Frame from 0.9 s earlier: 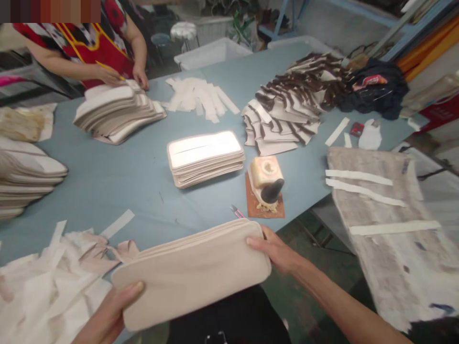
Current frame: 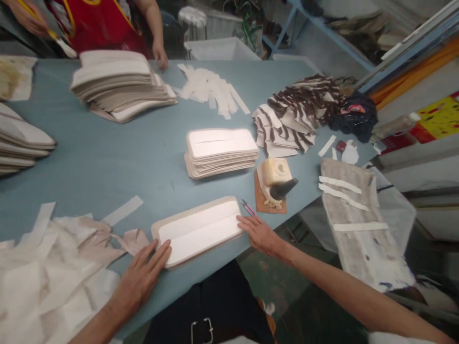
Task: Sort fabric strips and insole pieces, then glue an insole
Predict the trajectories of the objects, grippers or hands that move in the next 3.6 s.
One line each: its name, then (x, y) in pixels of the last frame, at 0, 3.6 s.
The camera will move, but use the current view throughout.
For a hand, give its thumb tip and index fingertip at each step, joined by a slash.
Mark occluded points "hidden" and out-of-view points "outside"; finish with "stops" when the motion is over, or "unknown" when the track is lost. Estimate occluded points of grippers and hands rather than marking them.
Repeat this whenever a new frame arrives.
stack of beige and white insole pieces: (199, 231) (213, 154)
left hand: (153, 267)/(173, 251) (184, 150)/(170, 156)
right hand: (253, 235)/(237, 226) (265, 137)/(263, 133)

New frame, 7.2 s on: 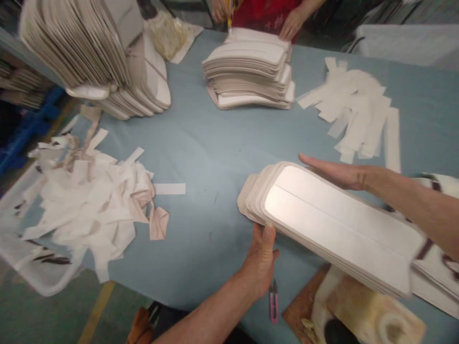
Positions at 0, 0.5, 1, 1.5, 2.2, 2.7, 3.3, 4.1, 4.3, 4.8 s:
stack of beige and white insole pieces: (341, 222) (320, 221) (332, 217) stops
knotted pale pink fabric strip: (149, 208) (149, 208) (153, 206) (154, 209) (164, 242) outside outside outside outside outside
pink-handled thread snips: (273, 301) (273, 301) (273, 301) (273, 301) (273, 301) (273, 301) (273, 301) (278, 298) (273, 283) (258, 312)
left hand: (275, 228)/(272, 217) (263, 220)/(265, 210) (133, 206)/(128, 202) (117, 211)/(128, 208) (96, 246)/(111, 221) outside outside outside outside unknown

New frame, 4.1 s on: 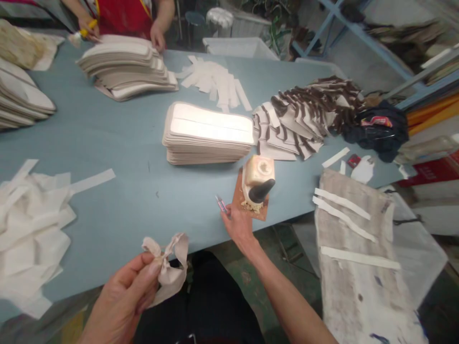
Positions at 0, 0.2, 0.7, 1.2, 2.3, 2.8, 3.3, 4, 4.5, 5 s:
knotted pale pink fabric strip: (167, 265) (149, 266) outside outside outside outside outside outside outside outside
pink-handled thread snips: (223, 205) (220, 203) (207, 212) (129, 263) (106, 288) (108, 266) (104, 251) (95, 280) (85, 263) (114, 263)
left hand: (161, 258)/(160, 268) (146, 264)/(150, 274) (18, 310)/(66, 317) outside/(17, 332) (23, 296)/(34, 304) (27, 304)/(31, 321) (31, 294)/(57, 300) (19, 288)/(36, 297) outside/(18, 323) (3, 309)/(19, 321)
right hand: (220, 211)/(223, 209) (221, 207)/(227, 204) (202, 209)/(203, 215) outside/(20, 285) (25, 310)/(42, 326) (26, 283)/(59, 300) outside/(61, 291) (6, 299)/(30, 312) outside/(32, 325) (55, 287)/(61, 322)

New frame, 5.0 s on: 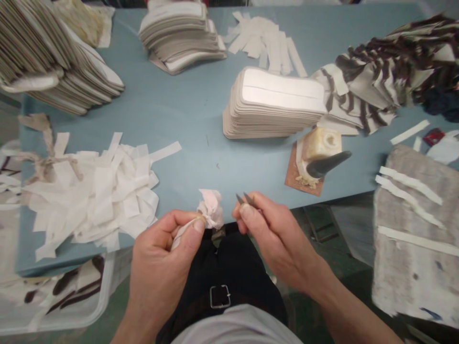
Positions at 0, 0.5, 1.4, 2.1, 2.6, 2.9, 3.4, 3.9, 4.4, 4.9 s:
knotted pale pink fabric strip: (207, 213) (203, 210) (204, 213) (207, 223) (208, 221) (210, 221) (217, 227) (215, 229) (214, 222) (215, 219)
pink-handled thread snips: (246, 203) (220, 222) (223, 222) (227, 229) (231, 230) (232, 229) (238, 228) hidden hidden hidden
left hand: (202, 218)/(200, 231) (201, 216)/(203, 228) (205, 219)/(207, 229) (205, 234)/(208, 240) (208, 236)/(213, 241) (212, 236)/(213, 244) (219, 240)/(223, 245) (223, 240)/(225, 260) (225, 229)/(222, 231) (222, 229)/(216, 236)
right hand: (236, 207)/(243, 231) (216, 228)/(222, 261) (221, 230)/(230, 260) (216, 232)/(228, 244) (213, 235)/(233, 247) (214, 232)/(236, 245) (224, 230)/(244, 246) (228, 231)/(238, 255) (231, 222)/(235, 253) (225, 225)/(242, 245)

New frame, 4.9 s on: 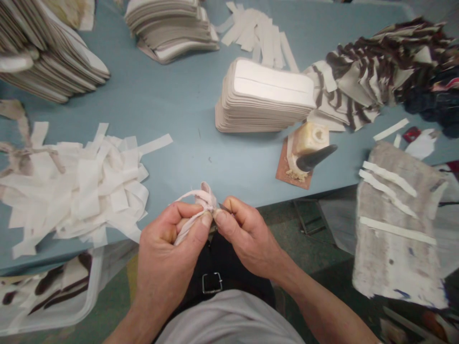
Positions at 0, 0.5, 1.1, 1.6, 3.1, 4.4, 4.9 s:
knotted pale pink fabric strip: (203, 205) (201, 208) (209, 212) (216, 207) (220, 216) (214, 213) (216, 211)
pink-handled thread snips: hidden (228, 210) hidden hidden (245, 219) (244, 213) (240, 210)
left hand: (209, 216)/(204, 222) (208, 218)/(210, 218) (220, 220)/(218, 225) (234, 217)/(219, 214) (228, 222)/(225, 235) (221, 220)/(222, 227) (227, 220)/(224, 225)
right hand: (212, 211)/(229, 231) (215, 212)/(236, 226) (221, 213)/(240, 226) (231, 209)/(236, 234) (233, 223)/(247, 237) (225, 215)/(244, 226) (227, 212)/(246, 227)

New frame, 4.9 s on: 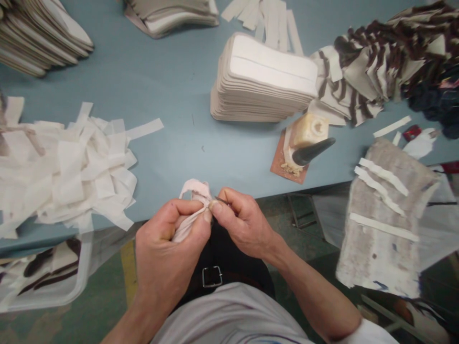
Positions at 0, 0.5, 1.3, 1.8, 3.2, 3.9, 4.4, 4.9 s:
knotted pale pink fabric strip: (196, 202) (198, 201) (197, 194) (191, 194) (199, 196) (201, 196) (207, 198) (191, 205)
left hand: (207, 211)/(204, 216) (208, 218)/(198, 216) (198, 209)/(203, 213) (198, 206)/(201, 208) (203, 205)/(206, 200) (206, 206)/(205, 208) (219, 209)/(211, 217) unknown
right hand: (208, 203)/(228, 219) (214, 202)/(224, 234) (202, 199)/(220, 227) (202, 195)/(219, 224) (206, 199)/(226, 216) (206, 201)/(219, 220) (207, 199)/(213, 225) (206, 194)/(226, 213)

